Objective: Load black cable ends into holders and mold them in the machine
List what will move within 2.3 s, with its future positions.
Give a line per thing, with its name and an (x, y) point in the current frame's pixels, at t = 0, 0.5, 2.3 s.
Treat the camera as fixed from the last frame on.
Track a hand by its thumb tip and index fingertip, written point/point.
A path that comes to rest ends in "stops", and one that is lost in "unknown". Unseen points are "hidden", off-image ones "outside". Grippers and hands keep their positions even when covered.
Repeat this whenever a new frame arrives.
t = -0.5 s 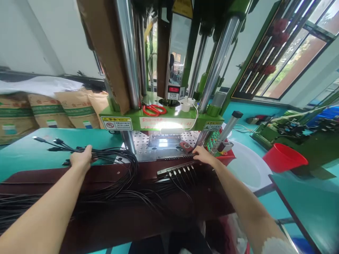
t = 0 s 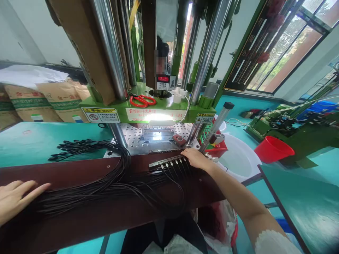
small bunch of black cables: (176, 173) (180, 169) (166, 150)
right hand: (189, 157)/(181, 155) (191, 152)/(185, 150) (170, 132)/(169, 133)

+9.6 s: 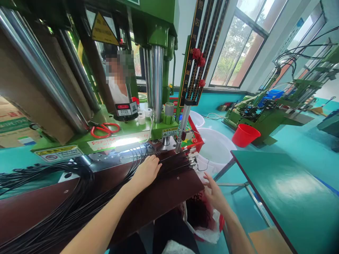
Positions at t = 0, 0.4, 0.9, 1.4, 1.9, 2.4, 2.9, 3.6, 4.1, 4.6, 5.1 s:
slotted metal holder bar: hidden hidden hidden hidden hidden hidden hidden hidden (158, 165) (173, 168) (171, 168)
small bunch of black cables: hidden hidden (166, 169) (176, 180) (178, 181) (174, 191) (171, 205) (156, 187) (150, 187) (168, 187) (160, 186)
left hand: (160, 163)/(158, 167) (156, 163)/(155, 164) (158, 177)/(154, 186) (160, 187)/(164, 181) (158, 179)/(161, 180) (155, 210)/(164, 204) (175, 206)/(177, 216) (164, 182)/(163, 186) (157, 180)/(155, 184) (178, 185)/(174, 190) (166, 178)/(164, 183)
right hand: (206, 188)/(204, 173) (192, 190)/(184, 184) (175, 158)/(172, 149) (186, 169)/(184, 168) (189, 175)/(189, 175) (181, 174)/(176, 175) (173, 181)/(158, 168) (160, 163)/(152, 157) (167, 170)/(164, 171) (181, 174)/(174, 169) (178, 177)/(174, 168)

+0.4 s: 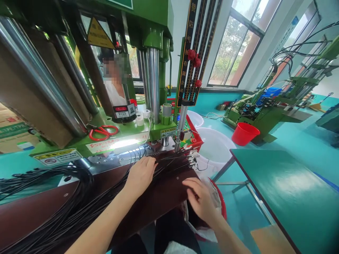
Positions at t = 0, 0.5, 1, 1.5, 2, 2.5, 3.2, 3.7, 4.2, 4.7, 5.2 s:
slotted metal holder bar: hidden hidden hidden hidden hidden hidden hidden (157, 165) (172, 168) (170, 168) (170, 170)
small bunch of black cables: hidden (164, 169) (175, 180) (177, 181) (173, 191) (170, 205) (155, 187) (149, 188) (168, 188) (159, 186) (163, 189)
left hand: (155, 164)/(154, 165) (157, 178)/(153, 186) (159, 188)/(164, 181) (158, 179)/(161, 181) (155, 210)/(163, 205) (174, 206)/(177, 216) (164, 182)/(163, 187) (156, 180)/(155, 185) (177, 184)/(173, 190) (165, 178)/(163, 183) (172, 182)/(167, 187)
right hand: (191, 190)/(183, 184) (173, 158)/(170, 149) (185, 168)/(183, 168) (188, 174)/(188, 175) (179, 173)/(175, 175) (171, 181)/(157, 169) (159, 163)/(151, 158) (167, 170)/(164, 171) (180, 174)/(173, 169) (177, 177)/(174, 169) (178, 178)/(173, 170)

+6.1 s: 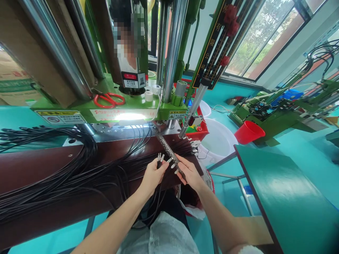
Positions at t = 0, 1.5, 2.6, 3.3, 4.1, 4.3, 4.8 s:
slotted metal holder bar: (171, 155) (168, 156) (166, 158) (166, 157) (163, 158) (160, 160) (164, 156)
small bunch of black cables: (162, 171) (159, 173) (158, 174) (157, 175) (156, 178) (155, 178) (158, 173)
left hand: (170, 162)/(164, 166) (164, 158)/(159, 164) (159, 158)/(154, 163) (139, 152)/(140, 161) (151, 155)/(143, 172) (150, 157)/(142, 172) (149, 167)/(150, 166)
right hand: (179, 163)/(174, 155) (177, 164)/(171, 156) (177, 165)/(171, 158) (177, 166)/(171, 158) (177, 169)/(170, 161) (175, 172)/(168, 162) (179, 167)/(174, 162)

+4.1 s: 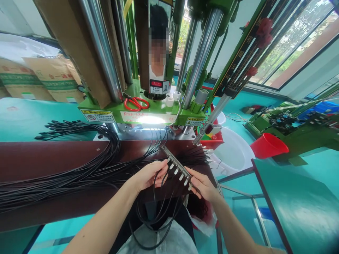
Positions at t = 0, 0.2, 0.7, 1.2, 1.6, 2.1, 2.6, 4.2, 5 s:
slotted metal holder bar: (178, 164) (175, 165) (180, 163) (161, 149) (165, 146) (165, 146) stops
small bunch of black cables: (157, 141) (157, 141) (157, 141) (157, 141) (157, 141) (157, 141) (157, 141) (157, 141) (158, 134)
small bunch of black cables: (171, 183) (170, 184) (173, 178) (165, 163) (168, 160) stops
left hand: (168, 160)/(160, 176) (167, 161)/(158, 175) (165, 172)/(165, 171) (143, 154)/(144, 153) (149, 143)/(147, 148) (149, 146)/(148, 148) (148, 146)/(148, 148) (147, 146)/(147, 149) (158, 128)/(160, 129)
right hand: (191, 178)/(184, 168) (189, 180)/(182, 169) (193, 176)/(188, 170) (176, 148)/(171, 145) (179, 139)/(177, 140) (179, 139)/(177, 140) (179, 139)/(177, 140) (158, 118)/(157, 117) (178, 133)/(176, 130)

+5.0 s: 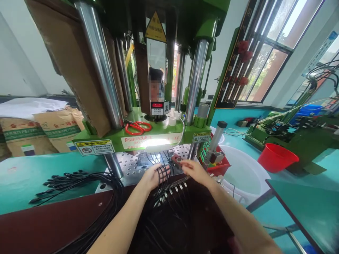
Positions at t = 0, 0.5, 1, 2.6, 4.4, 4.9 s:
small bunch of black cables: (163, 171) (164, 169) (172, 177) hidden hidden hidden
small bunch of black cables: (178, 199) (178, 199) (178, 199) (178, 199) (167, 171) (167, 171)
left hand: (162, 164)/(164, 165) (161, 160)/(164, 156) (171, 165)/(176, 165) (143, 221)/(144, 208) (169, 157)/(171, 159) (166, 157)/(167, 159)

